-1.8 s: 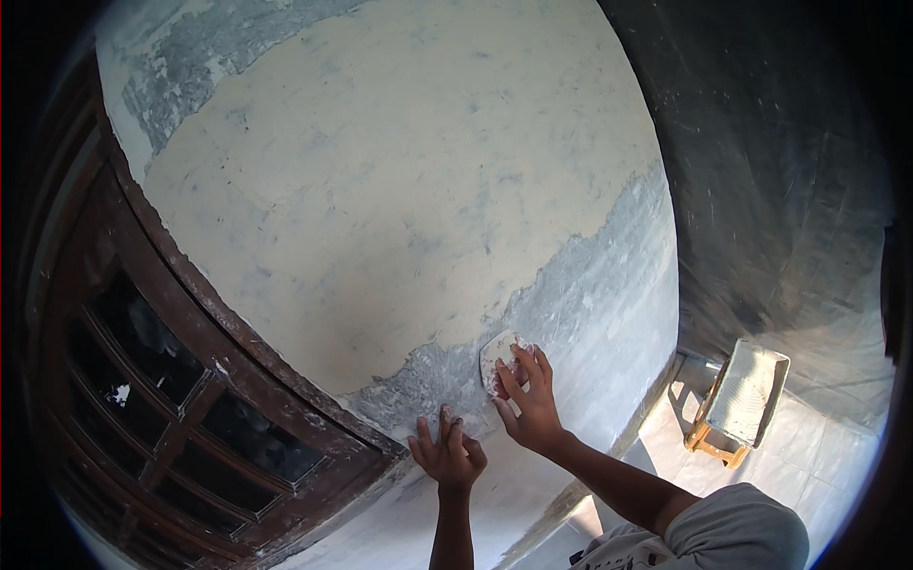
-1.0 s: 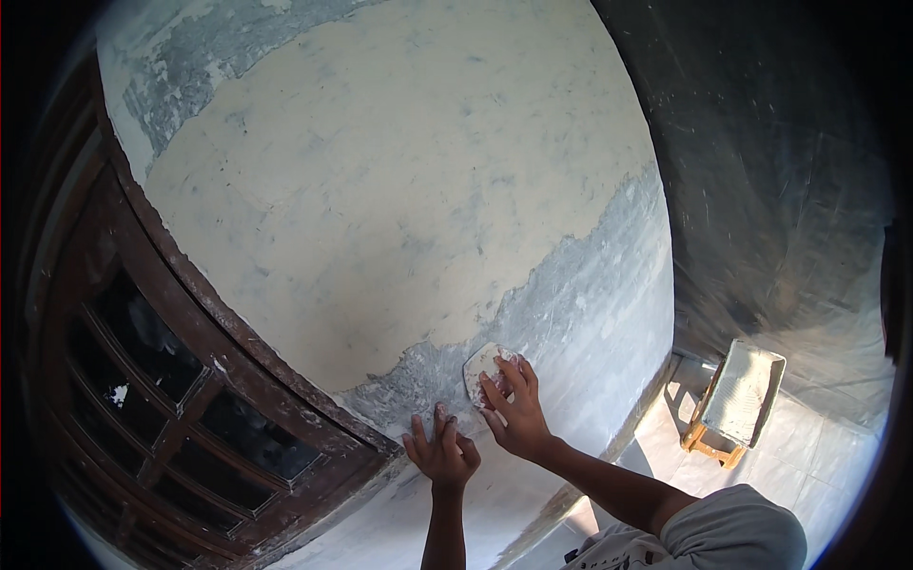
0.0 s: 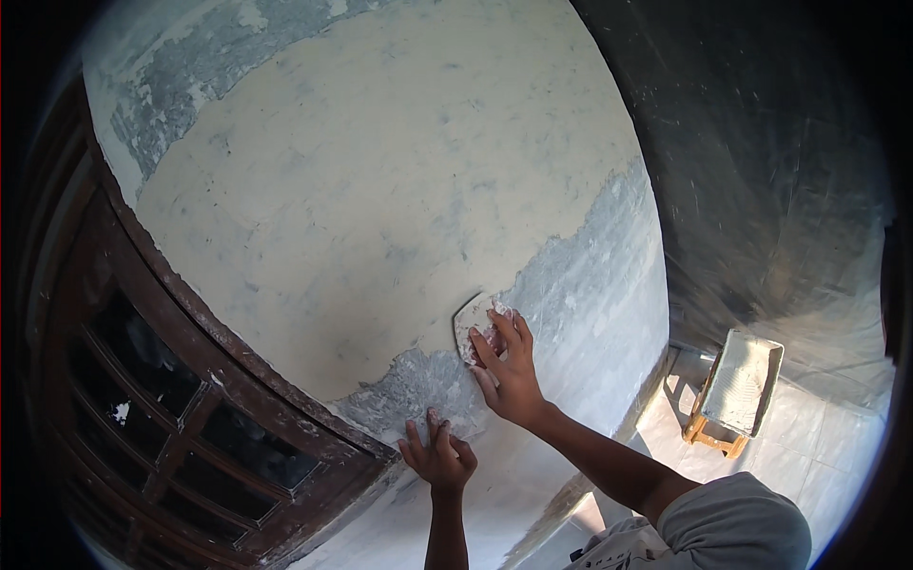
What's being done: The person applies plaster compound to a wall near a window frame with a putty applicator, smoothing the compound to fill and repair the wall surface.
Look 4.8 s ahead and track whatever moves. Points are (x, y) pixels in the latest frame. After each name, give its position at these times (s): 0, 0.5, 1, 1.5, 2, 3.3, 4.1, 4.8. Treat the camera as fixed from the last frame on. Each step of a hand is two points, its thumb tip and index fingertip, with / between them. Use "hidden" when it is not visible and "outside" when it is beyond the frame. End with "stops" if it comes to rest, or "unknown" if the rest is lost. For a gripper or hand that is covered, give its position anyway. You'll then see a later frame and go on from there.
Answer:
plaster-covered putty applicator: (479, 329) (448, 359) (572, 362) (723, 385) (732, 391) (724, 420) (703, 364) (557, 346)
left hand: (451, 439)/(441, 425) (451, 439)/(438, 424) (550, 416)/(532, 397) (690, 404)/(687, 376) (707, 403)/(707, 382) (696, 413)/(693, 394) (671, 388)/(662, 362) (523, 401)/(499, 384)
right hand: (477, 376)/(473, 342) (448, 398)/(435, 369) (569, 396)/(568, 366) (712, 397)/(718, 379) (719, 401)/(726, 389) (715, 432)/(718, 422) (719, 358)/(696, 365) (592, 345)/(548, 341)

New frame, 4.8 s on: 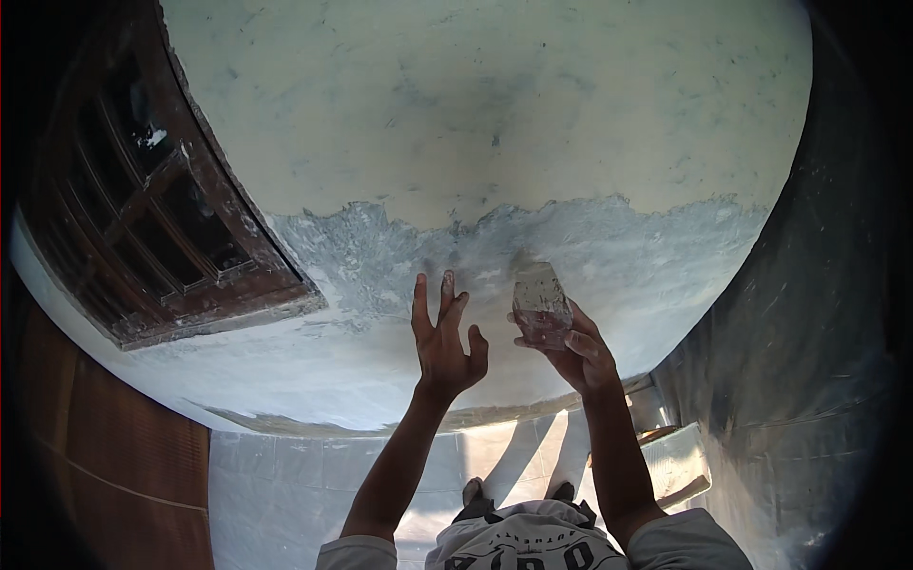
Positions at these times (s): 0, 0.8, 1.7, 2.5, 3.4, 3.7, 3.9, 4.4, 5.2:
plaster-covered putty applicator: (541, 305) (478, 264) (486, 246) (477, 250) (465, 225) (434, 264) (440, 249) (396, 268) (408, 268)
left hand: (470, 326)/(459, 294) (395, 297)/(372, 273) (390, 295)/(369, 271) (390, 292)/(370, 269) (355, 292)/(329, 270) stops
right hand: (569, 337)/(539, 290) (456, 295)/(468, 256) (462, 286)/(475, 248) (445, 287)/(464, 251) (426, 264)/(450, 229) (410, 293)/(429, 261) (410, 283)/(433, 252) (379, 296)/(390, 263) (386, 295)/(405, 263)

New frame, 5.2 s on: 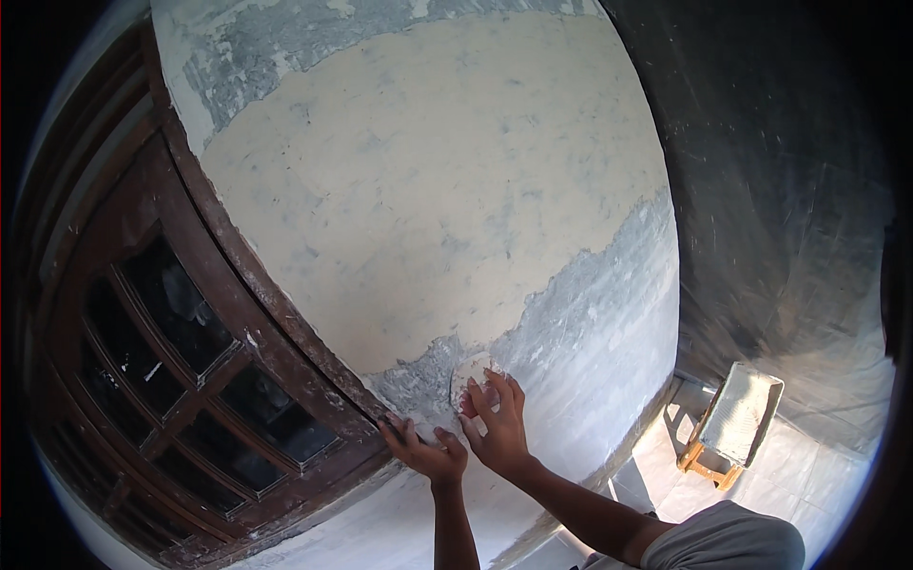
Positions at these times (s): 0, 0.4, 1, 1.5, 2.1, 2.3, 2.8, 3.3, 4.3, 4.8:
plaster-covered putty applicator: (474, 385) (466, 385) (464, 361) (511, 382) (681, 378) (714, 401) (735, 437) (733, 437) (730, 427) (726, 434)
left hand: (432, 431)/(405, 421) (434, 430)/(404, 421) (435, 429)/(406, 421) (479, 448)/(449, 440) (644, 425)/(644, 398) (675, 432)/(676, 405) (709, 449)/(713, 426) (712, 435)/(713, 417) (711, 431)/(714, 409) (705, 440)/(709, 420)
right hand: (465, 416)/(471, 380) (461, 417)/(464, 381) (455, 406)/(457, 370) (506, 423)/(508, 392) (669, 403)/(676, 379) (703, 422)/(710, 403) (724, 444)/(727, 444) (722, 440)/(727, 438) (720, 429)/(726, 423) (716, 436)/(724, 428)

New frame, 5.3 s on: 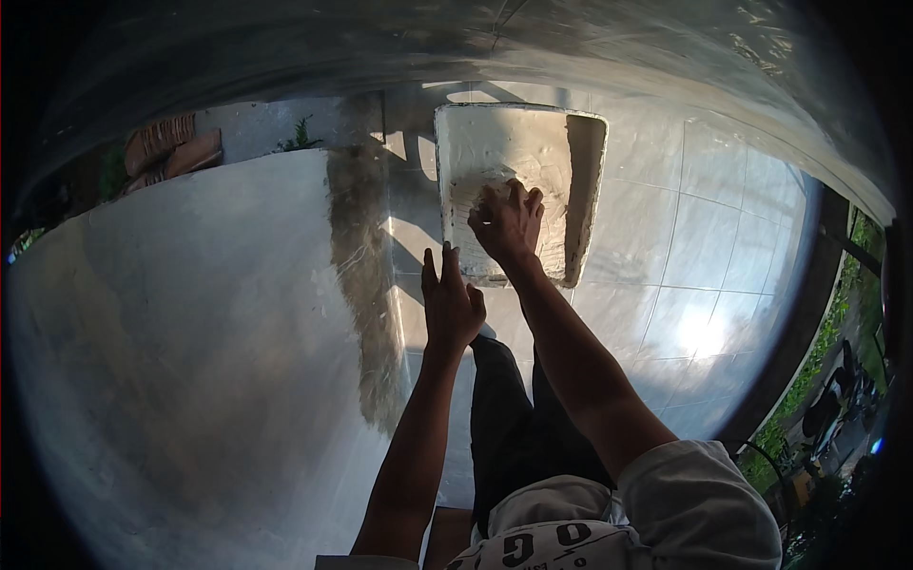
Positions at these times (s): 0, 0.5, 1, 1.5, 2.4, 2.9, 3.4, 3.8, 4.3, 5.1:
plaster-covered putty applicator: (498, 199) (497, 230) (506, 237) (493, 252) (511, 243) (444, 277) (243, 535) outside outside outside
left hand: (467, 288)/(452, 248) (466, 293)/(445, 255) (463, 300)/(444, 261) (467, 282)/(450, 240) (463, 309)/(446, 271) (416, 361)/(368, 330) (302, 546)/(265, 553) outside outside outside
right hand: (477, 215)/(487, 191) (479, 248)/(487, 223) (488, 257)/(495, 232) (480, 272)/(480, 243) (497, 266)/(496, 241) (450, 267)/(434, 261) (226, 537)/(226, 529) outside outside outside

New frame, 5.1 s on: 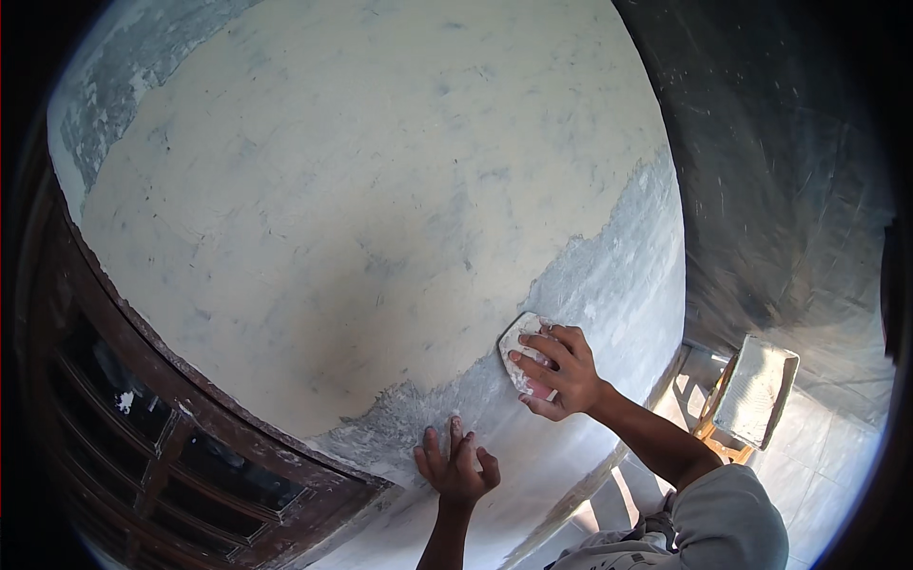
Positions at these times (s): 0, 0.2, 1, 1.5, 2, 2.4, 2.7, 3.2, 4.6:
plaster-covered putty applicator: (528, 355) (518, 345) (530, 352) (525, 340) (510, 360) (515, 373) (510, 359) (516, 367) (743, 401)
left hand: (479, 451)/(465, 436) (479, 451)/(464, 435) (477, 449)/(462, 435) (474, 447)/(459, 435) (474, 448)/(460, 434) (475, 449)/(461, 436) (473, 449)/(458, 435) (472, 448)/(458, 435) (702, 431)/(704, 401)
right hand: (522, 394)/(512, 358) (513, 386)/(505, 347) (519, 391)/(511, 352) (515, 383)/(510, 342) (499, 400)/(492, 364) (502, 407)/(491, 377) (503, 399)/(494, 366) (503, 405)/(496, 371) (731, 413)/(738, 396)

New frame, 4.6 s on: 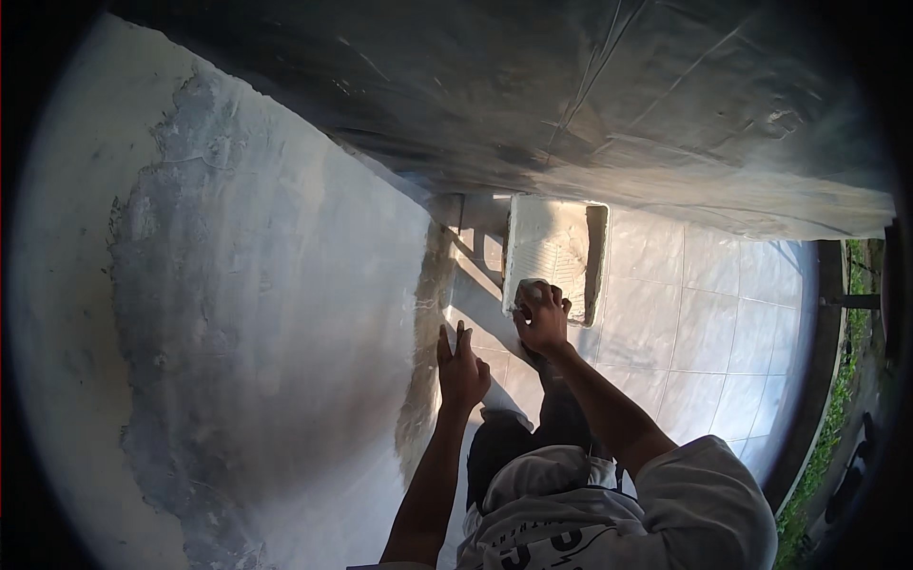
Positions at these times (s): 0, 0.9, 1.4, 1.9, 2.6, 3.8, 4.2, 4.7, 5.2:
plaster-covered putty applicator: (532, 295) (525, 254) (556, 302) (526, 304) (226, 457) (190, 467) (176, 464) (190, 450) (181, 457)
left hand: (480, 362)/(466, 328) (496, 327)/(490, 294) (497, 335)/(489, 302) (440, 366)/(420, 336) (274, 484)/(253, 470) (262, 495)/(247, 480) stops
right hand: (518, 316)/(521, 290) (516, 272)/(514, 254) (552, 323)/(545, 304) (537, 293)/(518, 293) (252, 469)/(207, 436) (225, 483)/(186, 483) (215, 481)/(176, 485) (220, 467)/(184, 467) (212, 475)/(175, 474)

